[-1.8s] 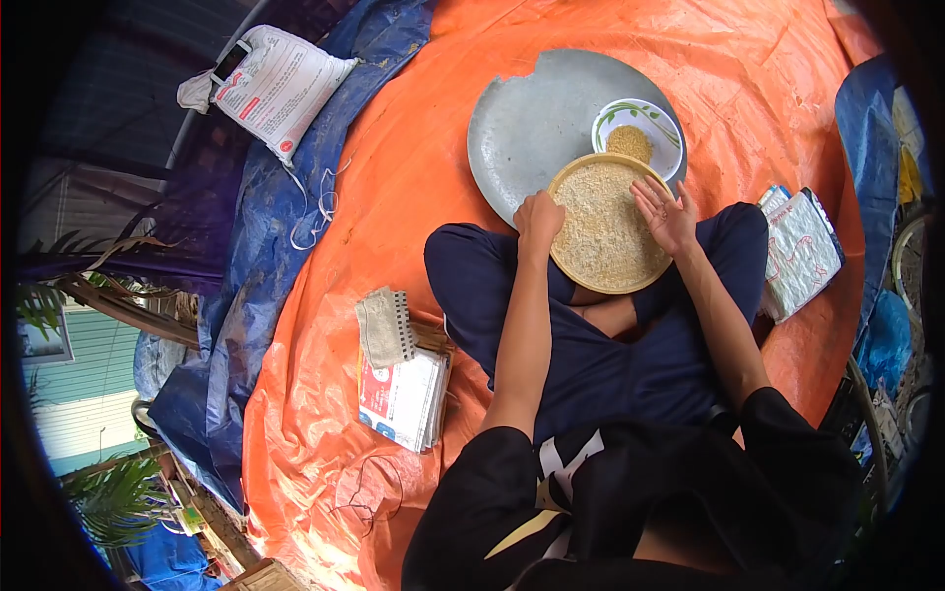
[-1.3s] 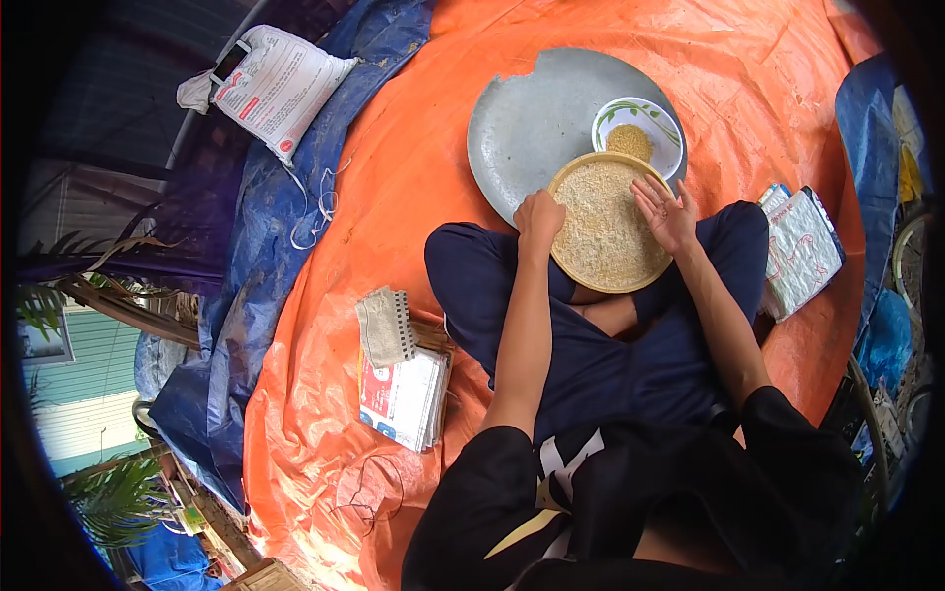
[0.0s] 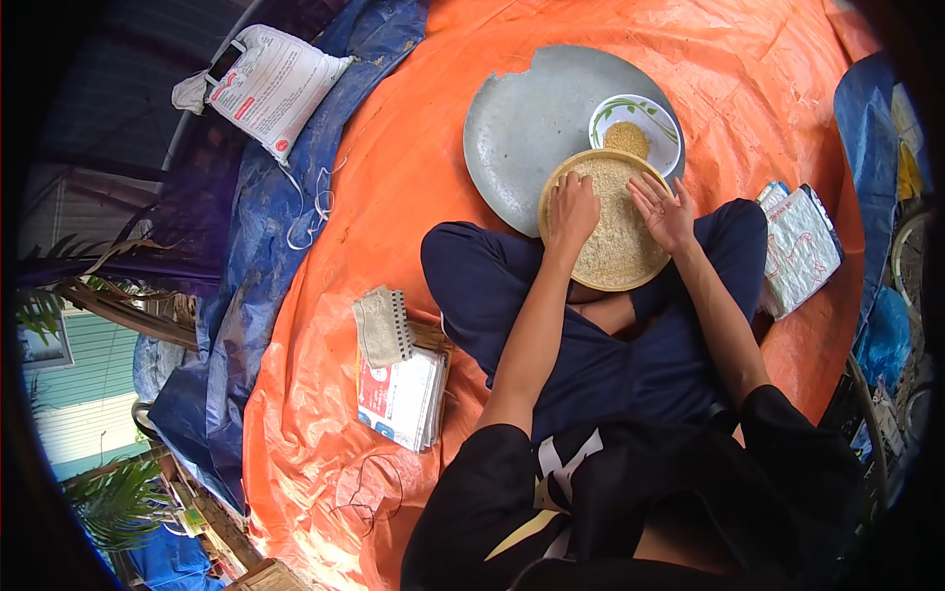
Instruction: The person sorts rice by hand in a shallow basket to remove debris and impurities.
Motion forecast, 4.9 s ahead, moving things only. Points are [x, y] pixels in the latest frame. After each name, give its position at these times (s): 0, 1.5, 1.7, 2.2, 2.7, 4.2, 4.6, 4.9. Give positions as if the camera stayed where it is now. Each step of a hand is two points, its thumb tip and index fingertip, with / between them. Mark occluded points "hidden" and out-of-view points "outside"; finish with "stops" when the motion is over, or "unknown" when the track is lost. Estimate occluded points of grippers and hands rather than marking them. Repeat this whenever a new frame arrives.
round woven basket of rice: [608, 220] [608, 220] [608, 220] [599, 210] [596, 204] [608, 213] stops
left hand: [597, 199]/[585, 175] [596, 201]/[593, 183] [596, 194]/[590, 177] [541, 176]/[536, 181] [535, 177]/[532, 184] [548, 180]/[543, 188] [606, 175]/[603, 168] [639, 181]/[643, 175]
right hand: [675, 176]/[642, 174] [684, 177]/[648, 172] [700, 176]/[663, 166] [734, 174]/[697, 152] [744, 178]/[707, 154] [668, 180]/[667, 172] [667, 179]/[668, 173] [689, 181]/[684, 178]

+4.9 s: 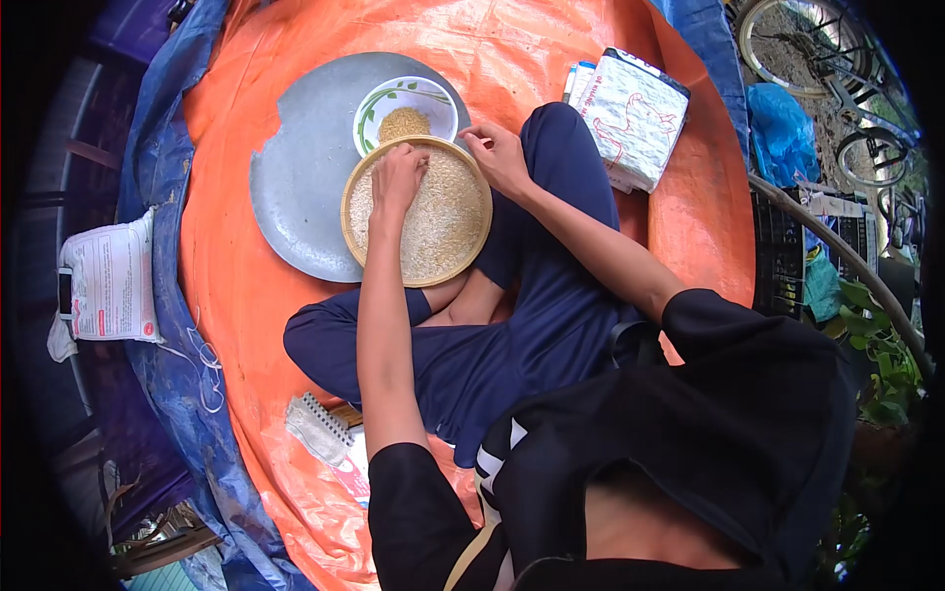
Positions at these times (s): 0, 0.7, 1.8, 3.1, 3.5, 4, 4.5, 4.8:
left hand: [423, 166]/[424, 157] [427, 160]/[426, 161] [430, 229]/[422, 229] [444, 227]/[437, 212] stops
right hand: [468, 135]/[463, 135] [459, 128]/[453, 127] [423, 193]/[405, 220] [436, 183]/[427, 208] stops

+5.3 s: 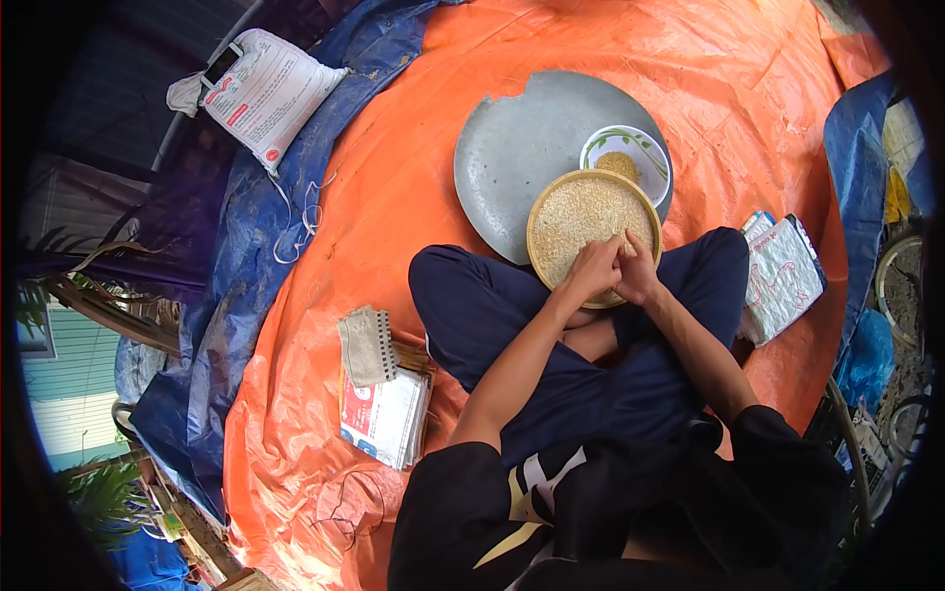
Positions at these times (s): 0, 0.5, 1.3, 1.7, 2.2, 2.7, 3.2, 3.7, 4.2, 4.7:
right hand: [629, 231]/[612, 246] [629, 232]/[612, 246] [629, 231]/[616, 248] [629, 231]/[611, 245] [629, 230]/[611, 247] [630, 230]/[604, 244] [631, 230]/[593, 242] stops

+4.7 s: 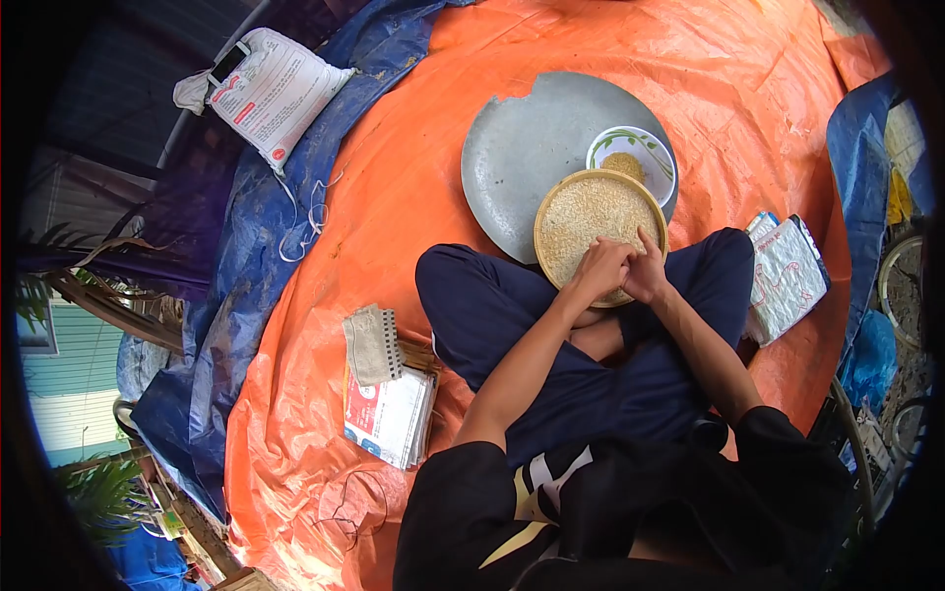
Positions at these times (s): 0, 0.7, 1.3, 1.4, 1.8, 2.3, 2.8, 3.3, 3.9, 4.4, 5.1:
left hand: [626, 267]/[630, 259] [627, 271]/[632, 256] [628, 272]/[634, 253] [632, 273]/[637, 254] [634, 271]/[640, 253] [635, 271]/[640, 252] [635, 267]/[637, 253] [598, 228]/[594, 221] [602, 245]/[600, 231] stops
right hand: [640, 226]/[599, 239] [643, 227]/[599, 239] [641, 227]/[598, 239] [641, 227]/[599, 239] [643, 225]/[601, 237] [642, 225]/[599, 236] [644, 223]/[600, 234] [648, 221]/[603, 231] [656, 220]/[612, 225] stops

